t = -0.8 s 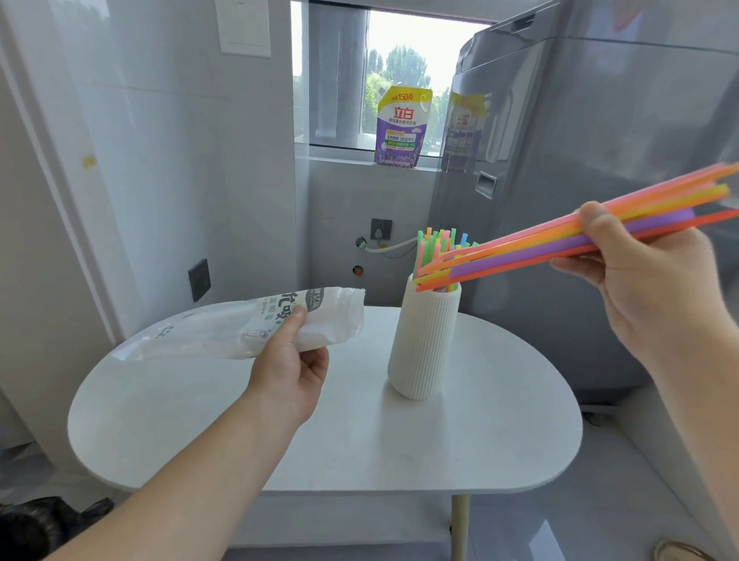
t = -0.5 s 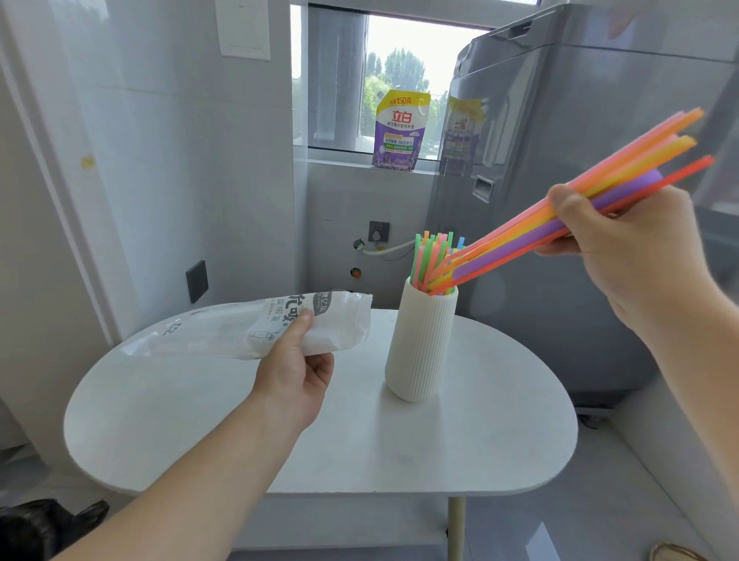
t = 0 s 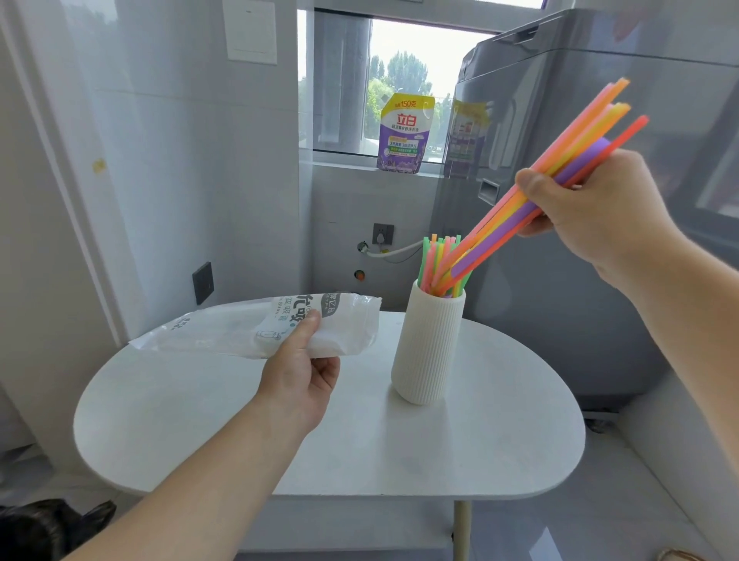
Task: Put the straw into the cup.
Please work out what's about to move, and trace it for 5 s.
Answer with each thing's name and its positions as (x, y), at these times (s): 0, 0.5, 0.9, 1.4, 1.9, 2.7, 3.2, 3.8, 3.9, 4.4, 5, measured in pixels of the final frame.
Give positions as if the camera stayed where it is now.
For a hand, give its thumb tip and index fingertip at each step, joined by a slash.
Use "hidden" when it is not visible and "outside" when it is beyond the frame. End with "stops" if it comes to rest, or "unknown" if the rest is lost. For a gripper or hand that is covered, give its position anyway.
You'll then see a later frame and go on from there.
bunch of colorful straws: (533, 201) (515, 196) (520, 194) (518, 192) (507, 191) (472, 198) (468, 198) (451, 238) (453, 239) (453, 239) (438, 283)
right hand: (524, 166)/(528, 183) (513, 161)/(522, 176) (522, 158)/(534, 168) (522, 156)/(534, 166) (499, 163)/(516, 171) (458, 170)/(472, 169) (455, 168)/(468, 170) (435, 222)/(451, 241) (439, 225)/(453, 241) (430, 209)/(495, 135) (427, 237)/(430, 241)

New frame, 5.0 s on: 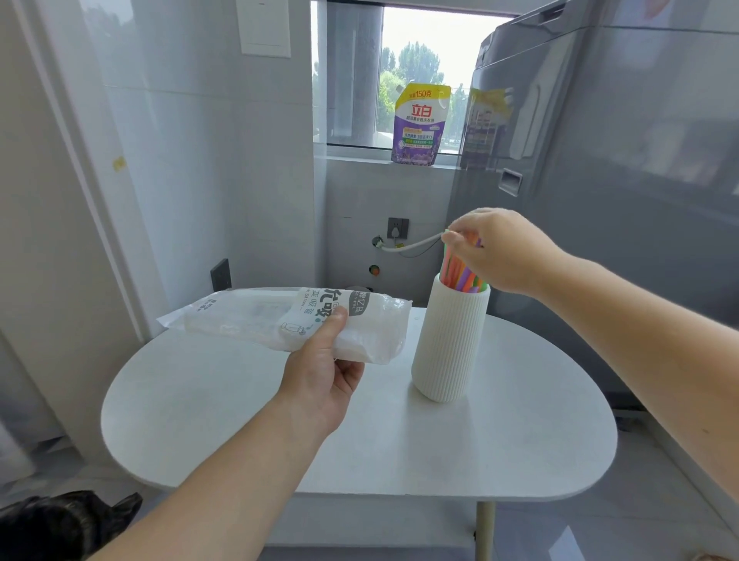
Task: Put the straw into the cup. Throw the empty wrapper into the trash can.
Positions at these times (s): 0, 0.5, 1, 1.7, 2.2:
empty white plastic straw wrapper: (292, 320) (307, 312) (301, 333) outside outside
left hand: (353, 308)/(344, 307) (367, 313)/(364, 304) (332, 326)/(328, 320) outside outside
right hand: (450, 230)/(452, 234) (436, 247)/(441, 226) (453, 223)/(452, 234) outside (70, 559)/outside

